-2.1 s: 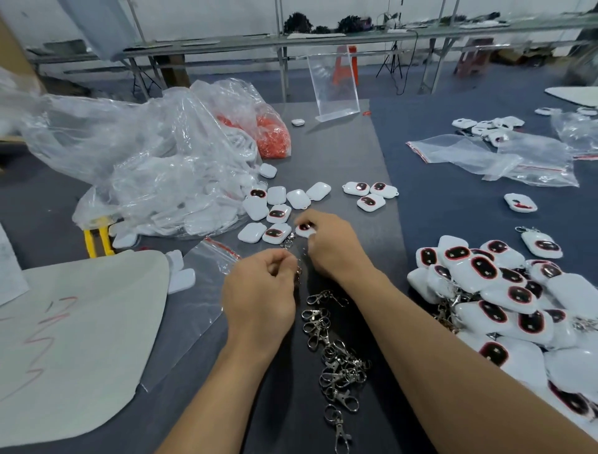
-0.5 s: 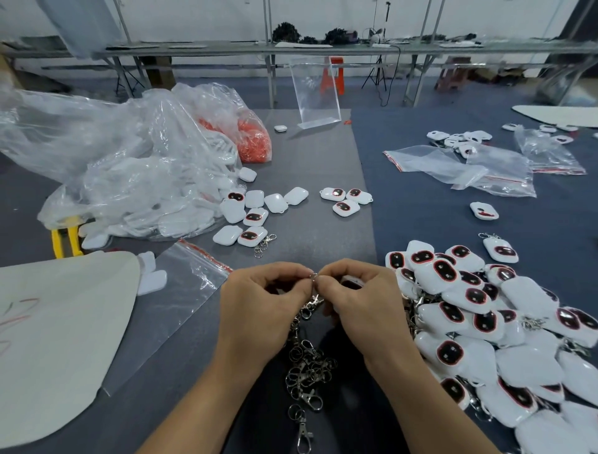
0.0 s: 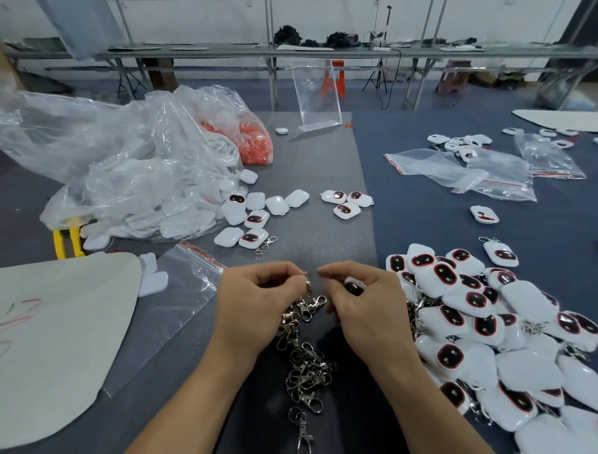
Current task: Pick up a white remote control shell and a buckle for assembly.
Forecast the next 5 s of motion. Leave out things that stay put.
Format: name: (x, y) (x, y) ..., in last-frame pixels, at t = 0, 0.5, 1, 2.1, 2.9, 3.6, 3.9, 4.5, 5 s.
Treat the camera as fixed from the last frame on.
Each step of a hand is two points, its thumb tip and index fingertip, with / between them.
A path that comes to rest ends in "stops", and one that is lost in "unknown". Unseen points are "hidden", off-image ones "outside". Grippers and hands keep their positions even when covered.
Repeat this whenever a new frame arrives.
white remote control shell: (354, 286) (321, 328) (343, 294) (357, 289) (344, 284) (333, 297) (332, 301) (337, 293) (340, 288)
metal swivel buckle: (306, 283) (274, 259) (314, 287) (315, 288) (315, 292) (315, 299) (315, 296) (317, 294) (319, 287)
left hand: (305, 281)/(307, 281) (273, 262)/(275, 255) (310, 288)/(318, 292) (311, 303)/(315, 302) (317, 314)/(320, 308) (319, 312)/(327, 305) (317, 313)/(322, 306) (314, 292)/(317, 271) (321, 293)/(320, 279)
right hand: (325, 281)/(313, 272) (324, 340)/(268, 334) (316, 294)/(301, 289) (318, 294)/(312, 288) (340, 277)/(342, 282) (324, 289)/(325, 291) (323, 292)/(326, 299) (335, 281)/(328, 291) (337, 279)/(326, 292)

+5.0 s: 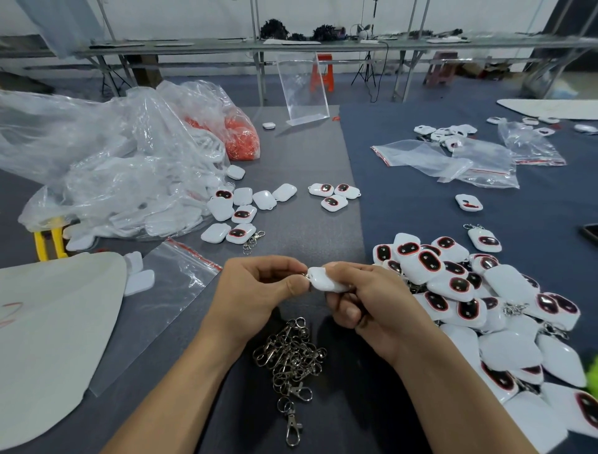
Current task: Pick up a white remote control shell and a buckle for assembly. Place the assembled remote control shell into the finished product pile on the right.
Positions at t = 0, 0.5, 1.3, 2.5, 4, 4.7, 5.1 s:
white remote control shell: (328, 279) (331, 280) (332, 275) (323, 280) hidden (361, 302) hidden
white remote control shell: (240, 233) (240, 233) (240, 233) (240, 233) (240, 233) (252, 247) (322, 260)
metal swivel buckle: (306, 278) (313, 288) (312, 287) (302, 284) hidden hidden hidden
left hand: (309, 284)/(306, 270) (325, 290)/(315, 289) (316, 285)/(321, 280) (305, 286)/(309, 288) (261, 269)/(255, 243) (256, 248)/(257, 236) (321, 284)/(324, 275)
right hand: (324, 270)/(314, 284) (326, 271)/(314, 282) (331, 268)/(317, 275) (330, 265)/(322, 273) (396, 255)/(392, 240) (291, 299)/(274, 300) (313, 262)/(298, 268)

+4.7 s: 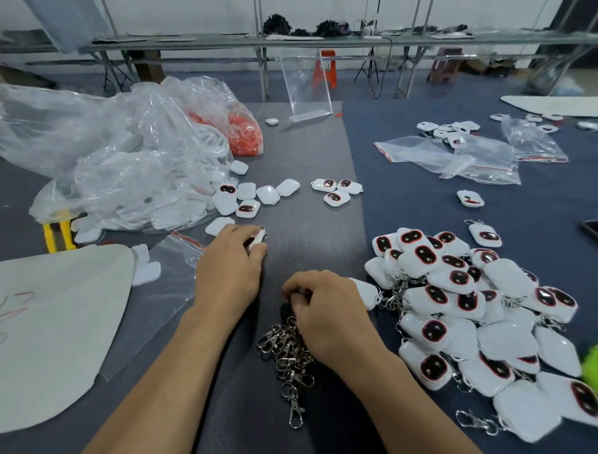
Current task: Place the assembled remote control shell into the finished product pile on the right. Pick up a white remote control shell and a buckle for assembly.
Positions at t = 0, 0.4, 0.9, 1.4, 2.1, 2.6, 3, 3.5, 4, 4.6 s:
white remote control shell: (256, 240) (325, 253) (336, 267) (336, 275) (336, 277) (326, 294) (344, 277) (326, 283) (338, 274) (340, 276)
metal swivel buckle: hidden hidden hidden (304, 320) (293, 281) (297, 309) (303, 280) (298, 282) (306, 276) (308, 287)
left hand: (260, 241)/(261, 230) (324, 275)/(327, 267) (308, 327)/(312, 320) (308, 320)/(306, 309) (284, 280)/(296, 273) (296, 289)/(303, 283) (297, 283)/(299, 273) (295, 283)/(300, 262) (301, 280)/(306, 267) (306, 291)/(311, 285)
right hand: (294, 291)/(278, 292) (316, 255)/(301, 261) (337, 261)/(324, 265) (316, 283)/(325, 284) (308, 282)/(311, 289) (305, 310)/(310, 314) (313, 285)/(318, 288) (297, 286)/(302, 289) (307, 280)/(307, 285) (311, 286)/(307, 286)

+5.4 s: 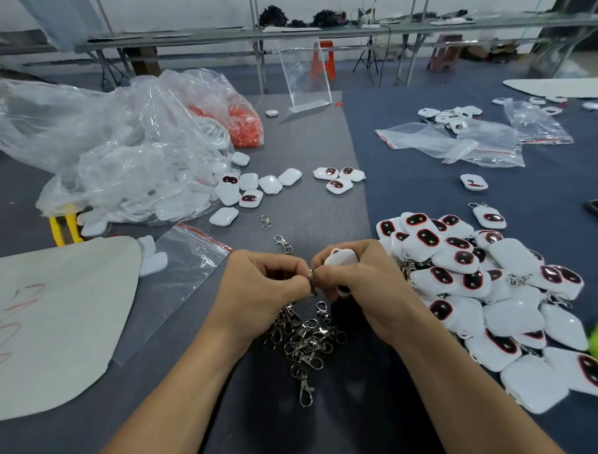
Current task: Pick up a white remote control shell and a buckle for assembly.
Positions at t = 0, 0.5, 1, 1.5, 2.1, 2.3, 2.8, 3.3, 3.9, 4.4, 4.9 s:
white remote control shell: (341, 262) (339, 259) (331, 248) (324, 269) (319, 274) (321, 274) (326, 266) (333, 265) (326, 266) (328, 252) (327, 257)
metal swivel buckle: (311, 276) (306, 281) (302, 285) (303, 282) (301, 283) (302, 279) (301, 266) (307, 267) (306, 287) (310, 273) (310, 270)
left hand: (304, 287)/(311, 285) (289, 266)/(292, 262) (303, 291)/(302, 293) (305, 290)/(307, 281) (302, 293)/(310, 277) (301, 288)/(296, 291) (301, 273)/(309, 256) (308, 272)/(310, 258) (311, 283)/(301, 285) (315, 258)/(314, 255) (309, 265)/(314, 260)
right hand: (313, 281)/(314, 279) (311, 273)/(309, 265) (329, 259)/(325, 251) (325, 269)/(318, 259) (321, 272)/(305, 268) (325, 272)/(313, 267) (330, 268)/(317, 259) (334, 268)/(318, 261) (329, 267)/(314, 257) (330, 257)/(315, 242) (331, 257)/(319, 246)

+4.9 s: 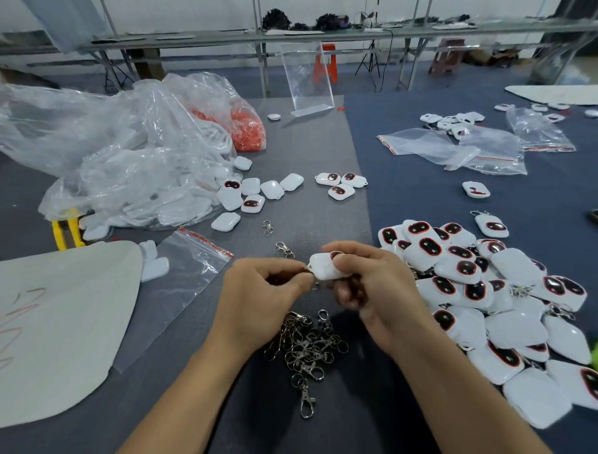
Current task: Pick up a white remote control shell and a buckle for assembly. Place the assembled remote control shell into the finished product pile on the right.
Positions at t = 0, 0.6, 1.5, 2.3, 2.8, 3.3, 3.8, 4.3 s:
white remote control shell: (329, 266) (329, 264) (350, 261) (400, 269) stops
metal swivel buckle: hidden hidden hidden hidden hidden (322, 328) (321, 264) (257, 275)
left hand: (311, 274)/(315, 269) (316, 284)/(316, 285) (321, 278)/(323, 270) (286, 273)/(287, 270) (273, 269)/(281, 264) (287, 278)/(300, 275) (311, 271)/(315, 264) (235, 238)/(241, 246)
right hand: (333, 266)/(321, 255) (330, 259)/(320, 251) (351, 256)/(344, 247) (329, 277)/(305, 244) (333, 317)/(321, 314) (319, 316)/(317, 316) (330, 260)/(331, 266) (268, 225)/(255, 208)

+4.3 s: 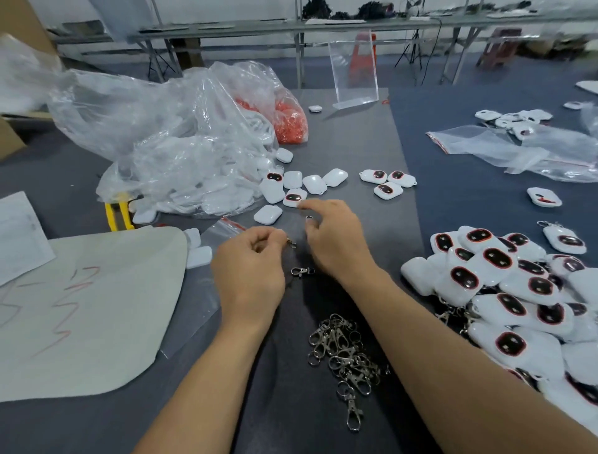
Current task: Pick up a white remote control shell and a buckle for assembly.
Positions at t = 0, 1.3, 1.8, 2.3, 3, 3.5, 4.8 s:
white remote control shell: (267, 214) (358, 309) (367, 293) (365, 296) (373, 288) (376, 288) (379, 286)
left hand: (280, 232)/(287, 240) (332, 265)/(345, 243) (344, 262)/(352, 252) (346, 264)/(354, 254) (343, 266)/(349, 263) (343, 273)/(353, 267) (348, 284)/(350, 276)
right hand: (311, 220)/(299, 202) (339, 275)/(333, 273) (352, 256)/(344, 252) (351, 259)/(342, 259) (349, 261)/(347, 265) (353, 260)/(348, 262) (349, 268)/(343, 264)

